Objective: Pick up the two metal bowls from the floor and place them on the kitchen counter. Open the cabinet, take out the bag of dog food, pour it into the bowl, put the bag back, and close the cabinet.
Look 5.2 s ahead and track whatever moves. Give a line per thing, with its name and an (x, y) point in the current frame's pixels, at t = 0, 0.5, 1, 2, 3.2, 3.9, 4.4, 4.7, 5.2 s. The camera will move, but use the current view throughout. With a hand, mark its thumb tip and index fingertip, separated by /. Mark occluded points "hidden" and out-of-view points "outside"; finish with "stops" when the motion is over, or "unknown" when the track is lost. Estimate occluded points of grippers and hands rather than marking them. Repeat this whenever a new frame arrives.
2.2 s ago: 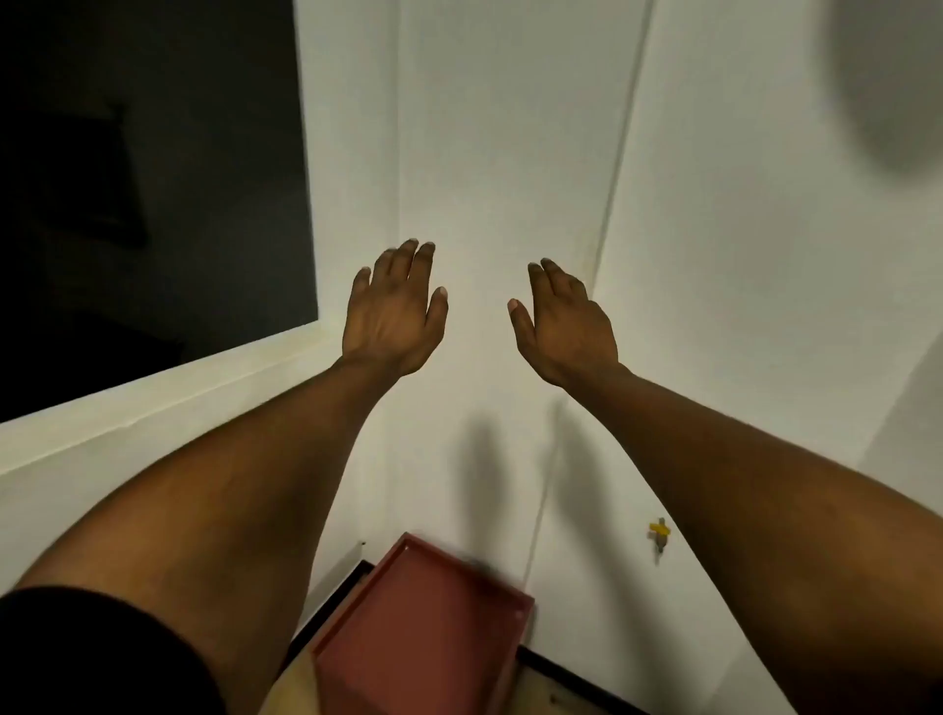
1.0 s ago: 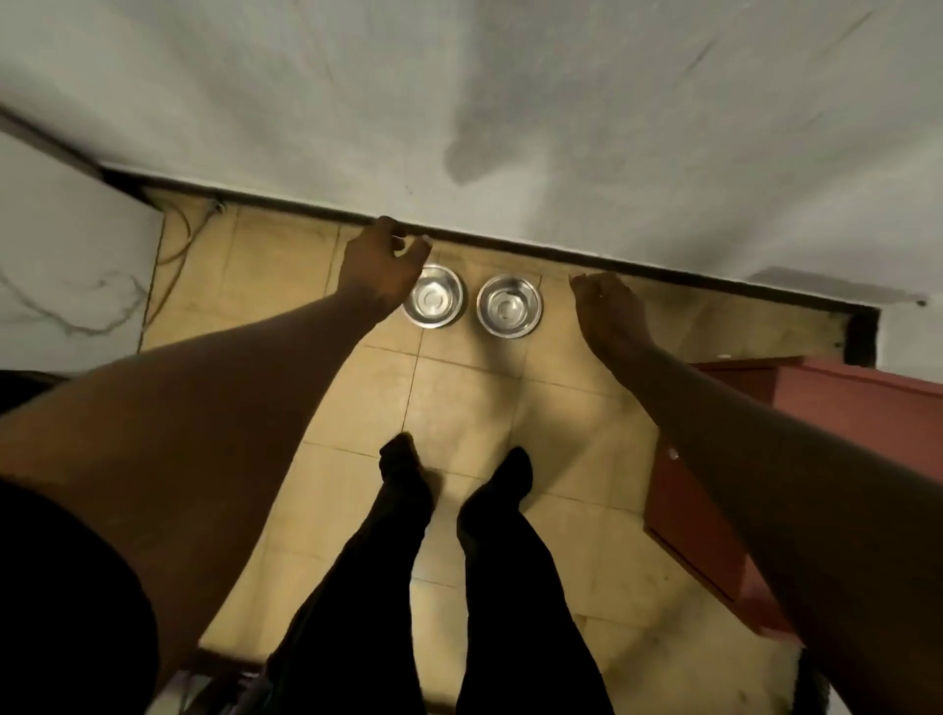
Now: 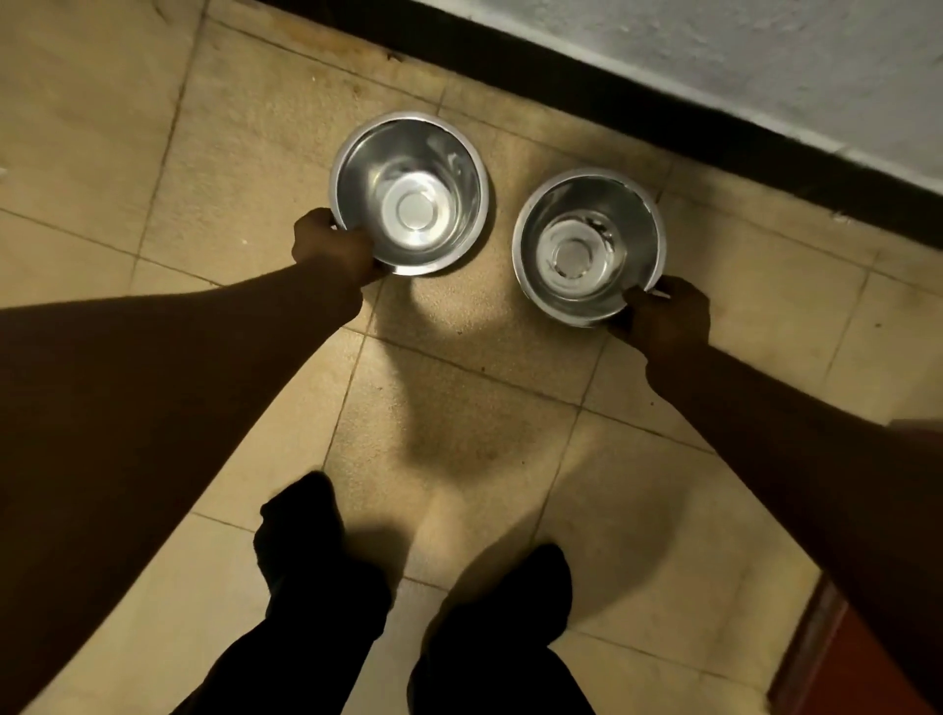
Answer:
steel bowl: (410, 193) (363, 273) hidden hidden hidden hidden hidden hidden hidden
steel bowl: (588, 246) (756, 399) hidden hidden hidden hidden hidden hidden hidden
left hand: (384, 240)/(354, 222) (325, 396)/(288, 373) unknown
right hand: (619, 294)/(636, 282) (766, 496)/(775, 532) unknown

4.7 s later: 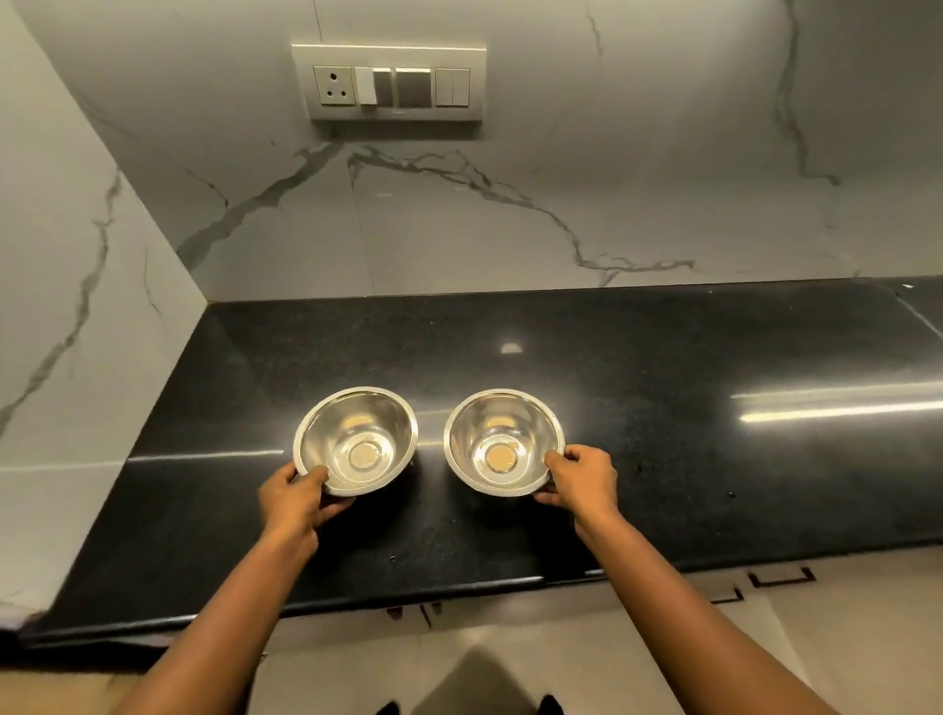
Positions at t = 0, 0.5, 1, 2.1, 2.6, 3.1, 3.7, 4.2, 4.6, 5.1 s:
steel bowl: (504, 442) (518, 476) stops
left hand: (326, 475)/(316, 463) (309, 372)/(277, 360) outside unknown
right hand: (553, 463)/(547, 473) (547, 387)/(568, 364) outside outside unknown

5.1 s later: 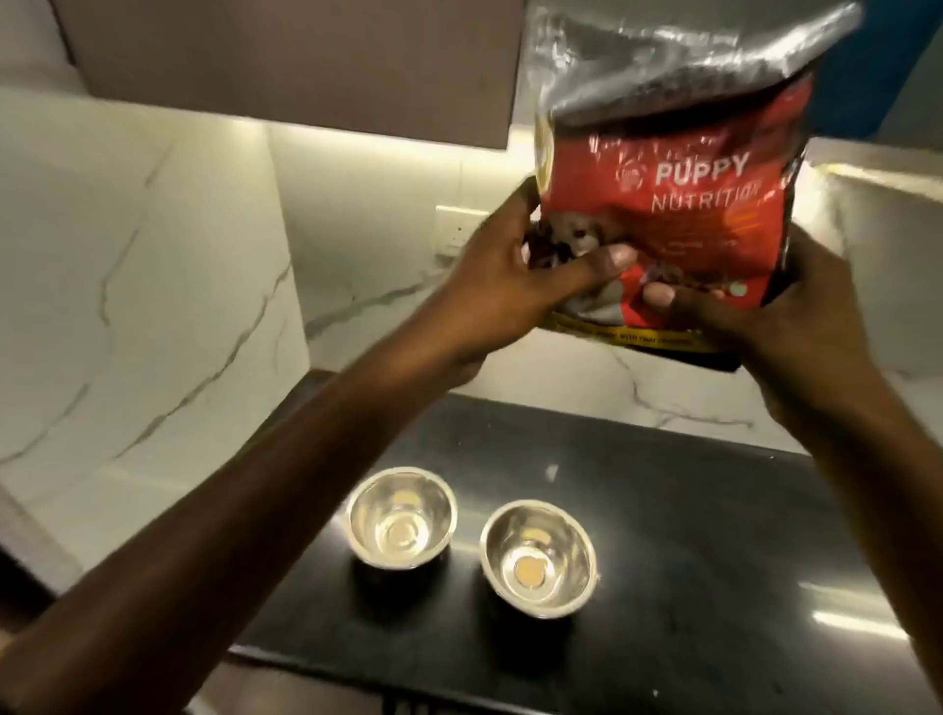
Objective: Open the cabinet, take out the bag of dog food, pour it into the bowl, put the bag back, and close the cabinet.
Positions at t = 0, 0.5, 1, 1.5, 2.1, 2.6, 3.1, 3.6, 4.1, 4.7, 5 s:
red dog food bag: (670, 192) (508, 473) (488, 523) (487, 519) (480, 522) (481, 522) (482, 525) (485, 527) (493, 520) (527, 476) (578, 410)
left hand: (617, 250)/(584, 190) (503, 529)/(479, 475) (501, 573)/(489, 531) (504, 570)/(502, 549) (500, 565)/(502, 550) (503, 569)/(508, 551) (505, 574)/(508, 556) (508, 576)/(512, 553) (512, 570)/(496, 538) (504, 513)/(489, 443) (546, 450)/(538, 367)
right hand: (665, 294)/(709, 212) (531, 542)/(551, 469) (526, 577)/(535, 484) (531, 571)/(532, 484) (530, 560)/(514, 484) (532, 557)/(513, 484) (532, 557)/(511, 482) (536, 563)/(520, 487) (537, 570)/(532, 498) (517, 550)/(542, 505) (556, 494)/(576, 445)

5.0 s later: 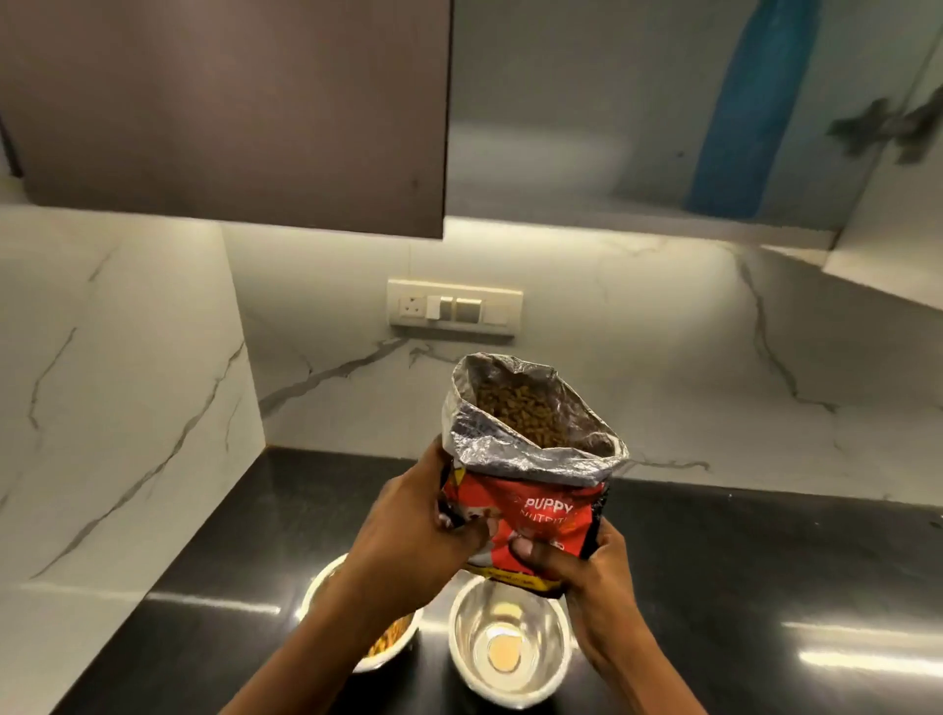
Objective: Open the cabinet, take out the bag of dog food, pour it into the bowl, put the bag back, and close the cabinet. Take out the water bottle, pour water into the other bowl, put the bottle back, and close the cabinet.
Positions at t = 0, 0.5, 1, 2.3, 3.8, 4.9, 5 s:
red dog food bag: (528, 475) (629, 145) (610, 81) (602, 82) stops
blue water bottle: (754, 103) (754, 103) (754, 103) outside (647, 709) outside outside
left hand: (500, 518)/(487, 435) (599, 186)/(566, 71) (589, 113)/(563, 55) (663, 91)/(635, 75) (605, 648)/(604, 650) (607, 678)/(603, 680) (607, 678)/(606, 680)
right hand: (518, 560)/(535, 504) (629, 246)/(650, 195) (626, 156)/(629, 126) (728, 120)/(773, 101) outside/(672, 654) outside/(680, 695) outside/(682, 696)

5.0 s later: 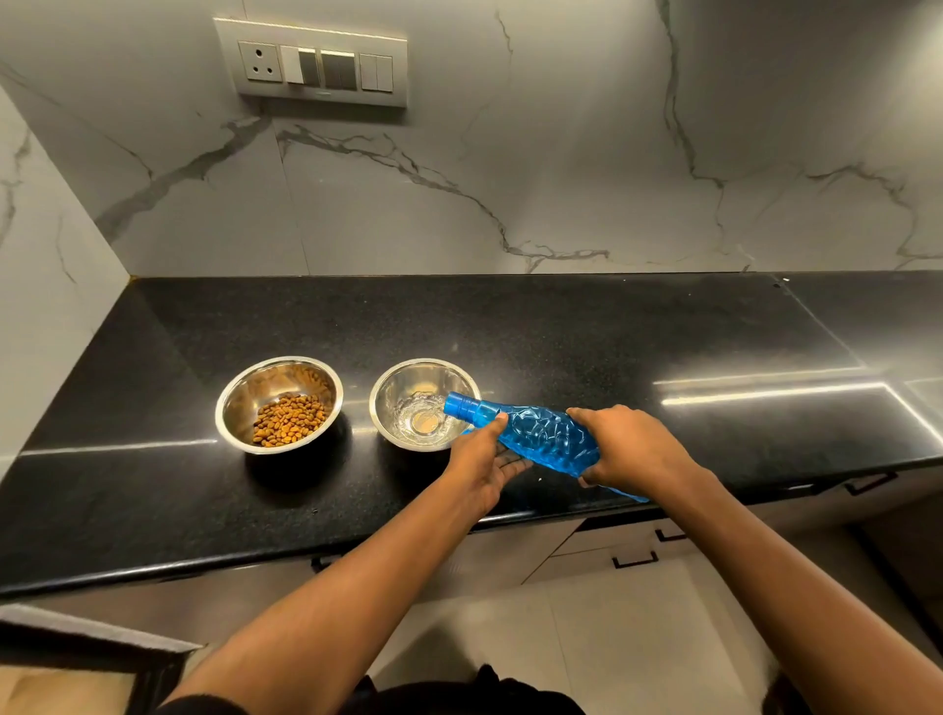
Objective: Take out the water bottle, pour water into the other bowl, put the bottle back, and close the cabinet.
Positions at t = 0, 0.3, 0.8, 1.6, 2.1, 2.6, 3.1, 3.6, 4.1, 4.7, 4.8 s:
blue water bottle: (542, 438) (542, 437) (545, 438) (545, 437) (517, 370) (577, 1) outside outside outside outside outside
left hand: (509, 421)/(509, 424) (510, 422)/(510, 424) (511, 423)/(512, 426) (510, 412)/(507, 416) (487, 338)/(475, 322) (572, 5)/outside outside outside outside outside unknown
right hand: (581, 478)/(567, 420) (583, 481)/(568, 419) (586, 482)/(571, 424) (574, 485)/(564, 408) (521, 431)/(531, 352) (531, 161)/(590, 76) outside outside outside outside unknown

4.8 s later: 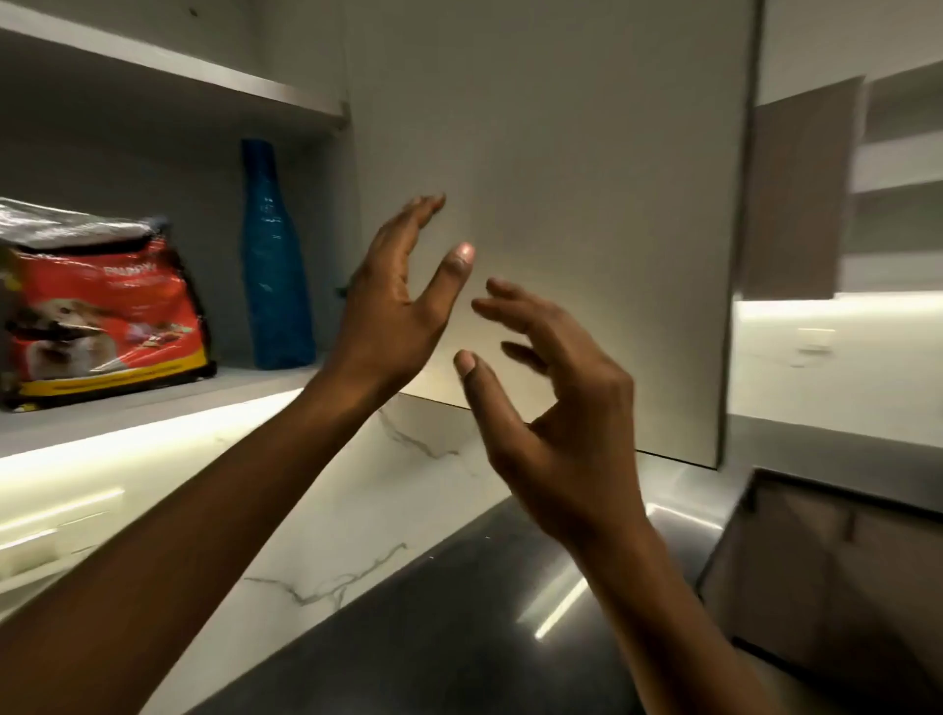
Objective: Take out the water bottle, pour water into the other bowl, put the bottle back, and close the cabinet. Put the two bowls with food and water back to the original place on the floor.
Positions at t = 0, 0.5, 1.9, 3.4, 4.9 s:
brown cabinet door with instruction sheet: (545, 206) (545, 209) (99, 205) hidden hidden
left hand: (467, 246)/(438, 191) (687, 290)/(631, 202) outside outside unknown
right hand: (468, 351)/(487, 295) (765, 324)/(706, 318) outside outside outside

